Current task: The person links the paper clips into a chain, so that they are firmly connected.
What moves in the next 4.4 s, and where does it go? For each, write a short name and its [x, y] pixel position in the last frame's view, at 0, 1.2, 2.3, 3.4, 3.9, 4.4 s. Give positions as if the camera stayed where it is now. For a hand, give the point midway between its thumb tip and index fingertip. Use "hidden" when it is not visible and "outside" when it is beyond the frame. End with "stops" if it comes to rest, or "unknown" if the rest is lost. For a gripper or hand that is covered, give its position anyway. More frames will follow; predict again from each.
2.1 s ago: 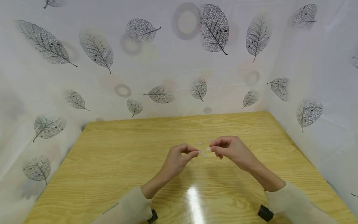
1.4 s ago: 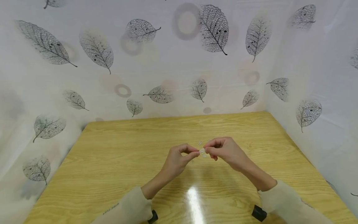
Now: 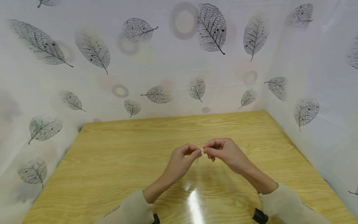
paper clip chain: [197, 159] [194, 155] [192, 155] [177, 157] [179, 158] [181, 153]
white paper clip: [202, 151] [198, 150] [197, 150] [185, 147] [186, 147] [187, 146]
white paper clip: hidden [231, 147] [231, 147] [215, 141] [199, 145] [190, 145]
left hand: [201, 153] [196, 153] [194, 152] [182, 149] [184, 149] [186, 149]
right hand: [204, 151] [234, 146] [232, 148] [218, 143] [202, 146] [192, 146]

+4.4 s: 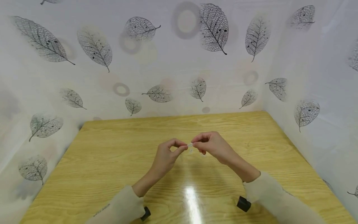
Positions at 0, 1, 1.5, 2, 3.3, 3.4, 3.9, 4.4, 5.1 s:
white paper clip: [204, 155] [204, 155] [204, 155] [204, 155] [204, 155] [204, 155] [202, 152] [202, 147] [199, 142]
left hand: [187, 148] [182, 143] [186, 146] stops
right hand: [193, 145] [189, 142] [187, 144] [191, 143] [204, 157] [205, 156] [203, 153] [202, 150] [199, 142]

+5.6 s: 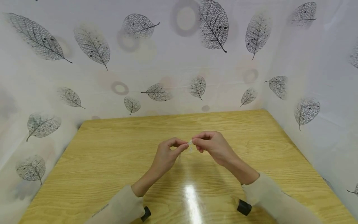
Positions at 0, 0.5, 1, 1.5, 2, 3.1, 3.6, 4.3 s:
paper clip chain: [180, 156] [179, 156] [189, 153] [189, 153] [187, 154] [182, 155] stops
right hand: [192, 141] [196, 138] [195, 138] [195, 139] [198, 138] [218, 145] [217, 147] [216, 148]

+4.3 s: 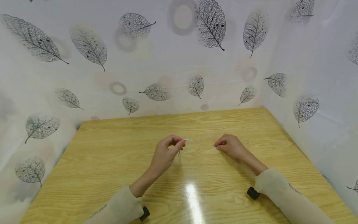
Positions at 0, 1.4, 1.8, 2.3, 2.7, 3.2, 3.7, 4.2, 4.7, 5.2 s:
paper clip chain: [180, 155] [183, 156] [182, 156] [182, 157] [183, 155] [187, 155] [190, 149] [188, 149] [186, 150] [181, 153]
white paper clip: [216, 148] [196, 138] [193, 140] [194, 140] [194, 134] [193, 135] [192, 134] [193, 132] [193, 134] [190, 135]
left hand: [185, 144] [188, 144] [189, 145] [188, 145] [188, 143] [191, 144] [192, 139] [192, 136] [190, 137] [188, 138]
right hand: [215, 146] [198, 138] [194, 139] [197, 139] [197, 134] [195, 134] [195, 134] [196, 133] [208, 127] [224, 134]

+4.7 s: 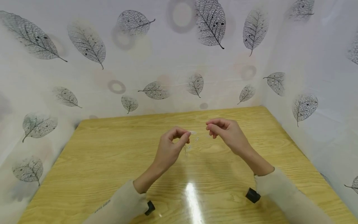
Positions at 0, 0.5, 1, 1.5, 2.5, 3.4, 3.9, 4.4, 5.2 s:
paper clip chain: [186, 149] [181, 152] [181, 153] [182, 153] [183, 154] [185, 155] [185, 154] [194, 150] [190, 151]
white paper clip: [221, 138] [221, 138] [221, 138] [220, 137] [197, 135] [195, 137] [197, 134] stops
left hand: [190, 136] [187, 137] [187, 138] [188, 139] [189, 140] [190, 142] [190, 141] [197, 140] [195, 137]
right hand: [207, 126] [223, 133] [220, 136] [221, 136] [199, 134] [198, 137] [200, 134] stops

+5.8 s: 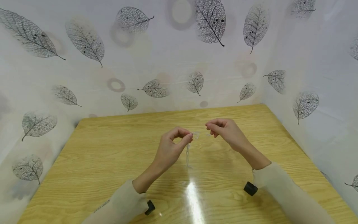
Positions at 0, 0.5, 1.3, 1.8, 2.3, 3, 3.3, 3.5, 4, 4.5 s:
white paper clip: [209, 135] [209, 135] [208, 135] [211, 134] [210, 134] [204, 133] [200, 135] [198, 136] [197, 137] [199, 132]
right hand: [206, 126] [211, 132] [208, 135] [212, 134] [212, 134] [207, 133] [203, 135] [201, 135] [200, 135] [202, 132]

